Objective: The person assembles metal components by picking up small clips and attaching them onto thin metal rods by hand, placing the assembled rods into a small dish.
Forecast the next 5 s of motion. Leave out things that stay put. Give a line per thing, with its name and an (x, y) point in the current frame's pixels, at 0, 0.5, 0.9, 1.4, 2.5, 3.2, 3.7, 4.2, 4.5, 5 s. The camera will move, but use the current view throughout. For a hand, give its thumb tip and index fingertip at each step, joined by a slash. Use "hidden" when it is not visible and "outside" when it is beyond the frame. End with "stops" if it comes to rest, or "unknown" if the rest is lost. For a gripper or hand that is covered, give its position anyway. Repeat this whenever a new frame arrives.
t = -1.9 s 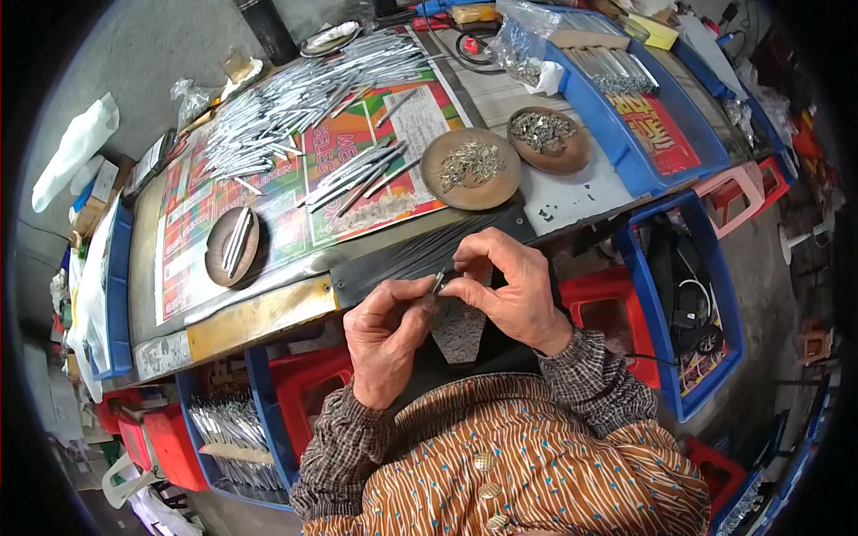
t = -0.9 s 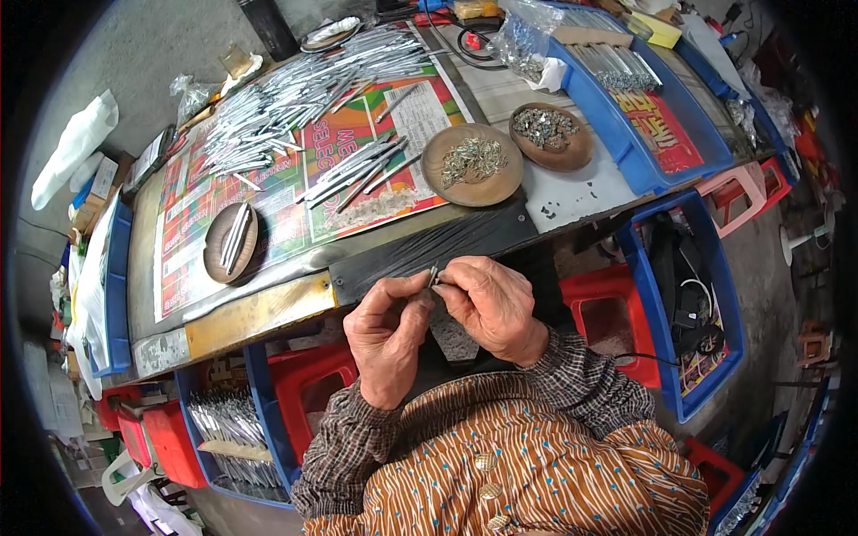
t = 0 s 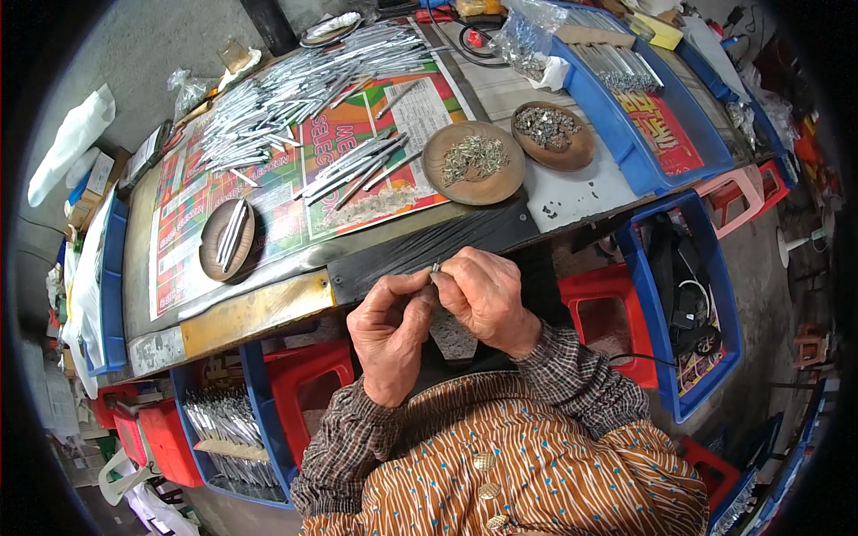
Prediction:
thin silver metal rod: (434, 271) (432, 273) (435, 274) (436, 278) (366, 283) (409, 274) (442, 266) (293, 237) (235, 226) (236, 218)
left hand: (424, 292)/(426, 278) (424, 293)/(424, 277) (429, 296)/(430, 276) (425, 302)/(429, 282) (353, 306)/(366, 283) (430, 254)/(433, 243) (421, 286)/(428, 272) (324, 265)/(328, 253) (231, 236)/(230, 228) (229, 215)/(230, 207)
right hand: (430, 278)/(444, 273) (429, 282)/(445, 270) (439, 276)/(449, 245) (424, 290)/(433, 237) (471, 244)/(486, 244) (464, 257)/(474, 247) (439, 279)/(454, 266) (449, 267)/(464, 258) (453, 258)/(467, 250) (467, 242)/(482, 236)

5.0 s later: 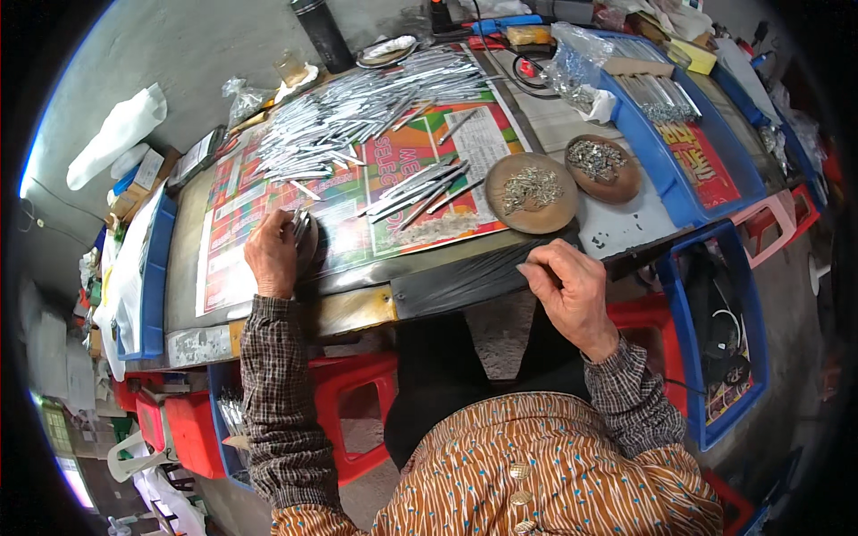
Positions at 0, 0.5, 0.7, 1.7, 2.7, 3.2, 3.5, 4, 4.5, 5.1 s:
thin silver metal rod: (456, 194) (456, 194) (456, 194) (456, 194) (468, 211) (474, 221) (490, 261) (498, 287) (501, 286) (509, 297)
left hand: (287, 225)/(288, 217) (282, 229)/(284, 218) (307, 229)/(307, 221) (406, 236)/(409, 227) (451, 195)/(443, 191) (455, 236)/(455, 226) (477, 282)/(476, 266) (487, 309)/(483, 297) (483, 308)/(483, 291) (490, 323)/(492, 305)
right hand: (522, 268)/(536, 263) (538, 235)/(543, 218) (528, 235)/(534, 206) (529, 241)/(539, 216) (540, 243)/(547, 232) (540, 254)/(553, 248) (522, 272)/(535, 264) (513, 282)/(519, 274) (511, 286)/(521, 278) (513, 288)/(511, 280)

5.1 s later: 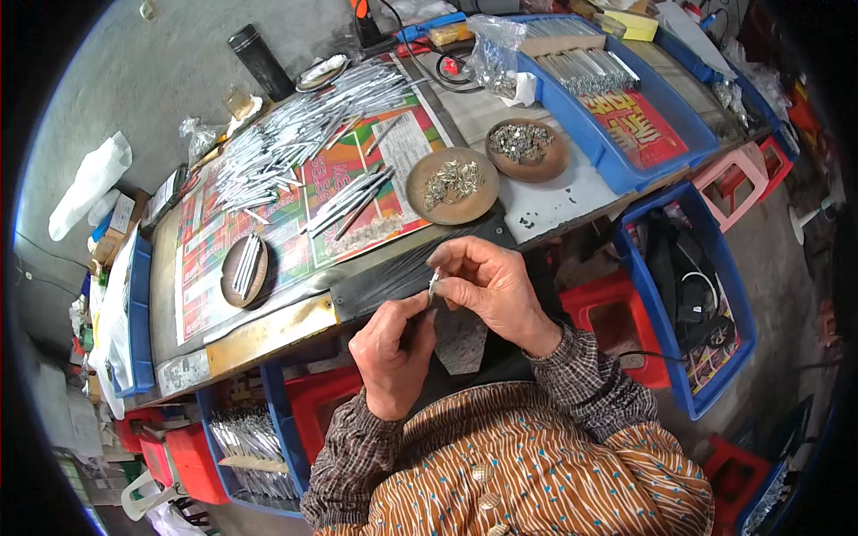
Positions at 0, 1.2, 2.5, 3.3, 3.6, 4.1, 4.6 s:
thin silver metal rod: (432, 289) (417, 259) (417, 270) (424, 281) (423, 286) stops
left hand: (426, 318)/(421, 300) (406, 276)/(412, 258) (412, 287)/(413, 271) (417, 296)/(419, 281) (416, 302)/(419, 287) (414, 304)/(418, 293) (409, 301)/(411, 285)
right hand: (437, 281)/(436, 273) (527, 186)/(539, 157) (464, 258)/(463, 246) (428, 288)/(431, 276) (431, 286)/(438, 266) (429, 300)/(435, 278) (422, 292)/(428, 274)

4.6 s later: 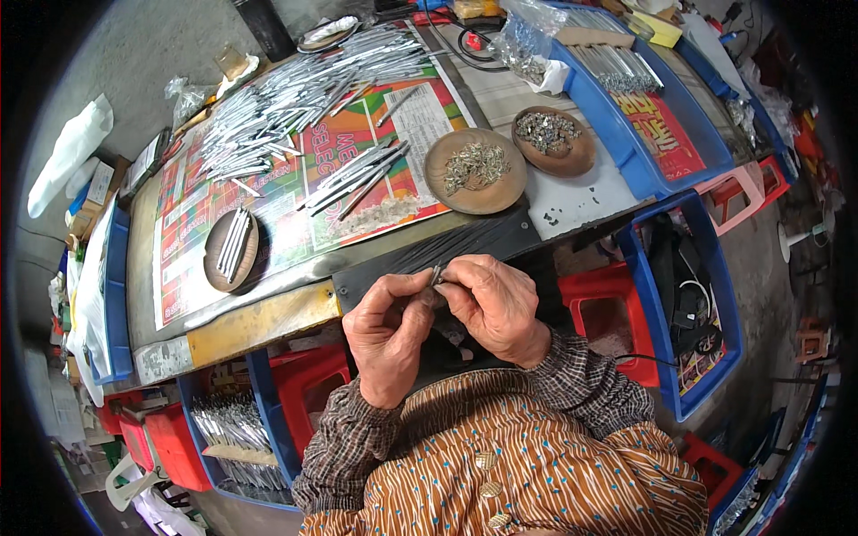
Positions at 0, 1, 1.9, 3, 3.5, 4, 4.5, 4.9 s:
thin silver metal rod: (434, 277) (432, 277) (432, 267) hidden (435, 275) (312, 248) (237, 231) (239, 225)
left hand: (423, 293)/(426, 276) (423, 293)/(425, 274) (424, 294)/(422, 280) (423, 260)/(428, 249) (419, 300)/(423, 282) (333, 274)/(337, 263) (229, 239)/(228, 230) (229, 221)/(229, 214)
right hand: (439, 285)/(450, 267) (463, 237)/(483, 186) (427, 274)/(444, 269) (459, 257)/(472, 248) (430, 288)/(444, 275) (445, 277)/(458, 270) (450, 268)/(463, 260) (467, 243)/(478, 235)

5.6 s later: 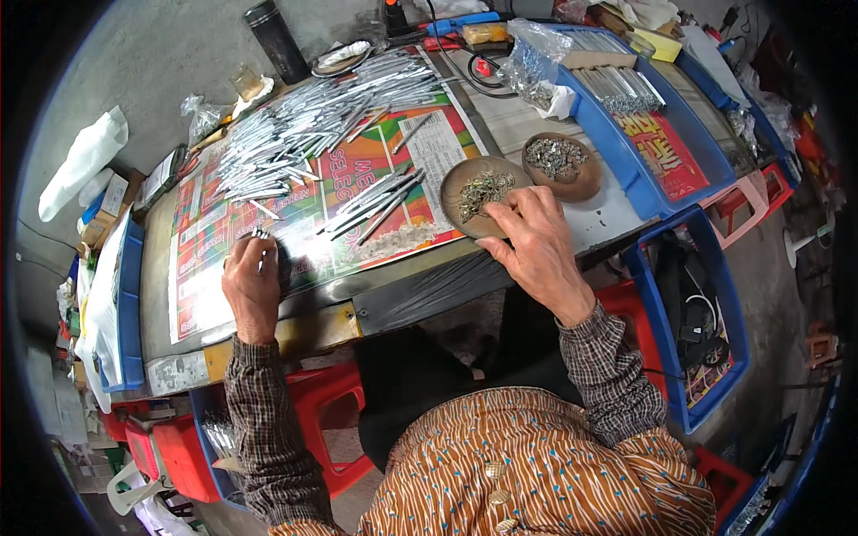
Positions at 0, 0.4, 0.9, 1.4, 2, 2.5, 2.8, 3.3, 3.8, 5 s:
thin silver metal rod: (382, 218) (382, 218) (394, 211) (404, 204) (421, 257) (455, 305) (458, 309) (456, 311) (451, 323) (454, 268)
left hand: (266, 251)/(266, 244) (316, 258)/(316, 248) (376, 227)/(376, 220) (392, 220)/(381, 218) (403, 279)/(406, 261) (448, 322)/(449, 303) (452, 326)/(451, 309) (446, 330)/(447, 307) (444, 320)/(449, 297) (418, 298)/(429, 280)
right hand: (485, 242)/(490, 211) (480, 246)/(485, 213) (482, 245)/(486, 223) (486, 244)/(488, 235) (478, 264)/(487, 253) (467, 292)/(467, 283) (468, 296)/(472, 286) (464, 302)/(471, 287) (465, 298)/(458, 287) (540, 200)/(562, 176)

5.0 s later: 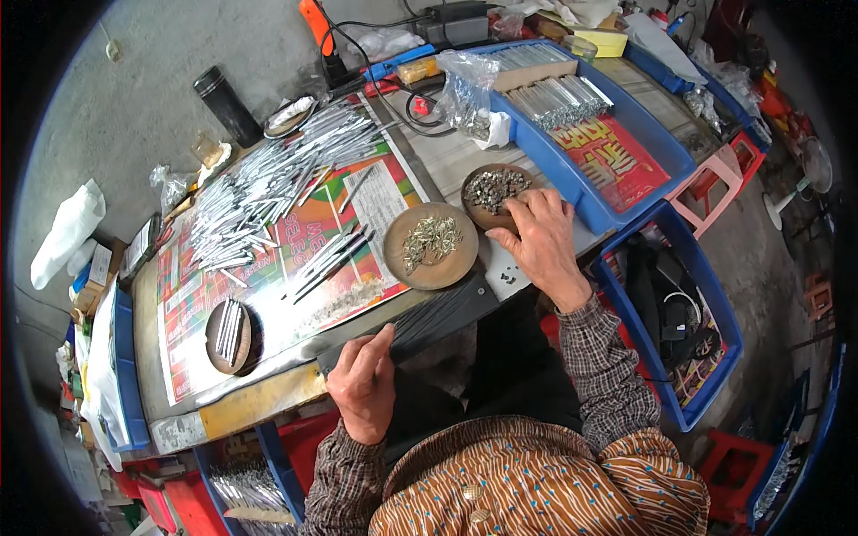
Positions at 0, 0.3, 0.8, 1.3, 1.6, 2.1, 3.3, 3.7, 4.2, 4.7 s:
thin silver metal rod: (390, 327) (393, 335) (394, 337) (398, 347) (401, 350) (401, 354) (396, 355) stops
left hand: (379, 349)/(385, 332) (381, 348)/(383, 335) (387, 354)/(387, 339) (394, 362)/(393, 348) (397, 366)/(395, 351) (396, 370)/(395, 354) (389, 369)/(390, 355) (390, 372)/(390, 355) (387, 371)/(385, 356) (384, 367)/(384, 357)
right hand: (489, 234)/(509, 205) (502, 236)/(513, 213) (452, 304)/(452, 295) (408, 354)/(406, 344) (407, 358)/(408, 347) (406, 358)/(411, 342) (402, 358)/(407, 331) (402, 339)/(412, 282) (389, 368)/(401, 348) (397, 352)/(411, 346)

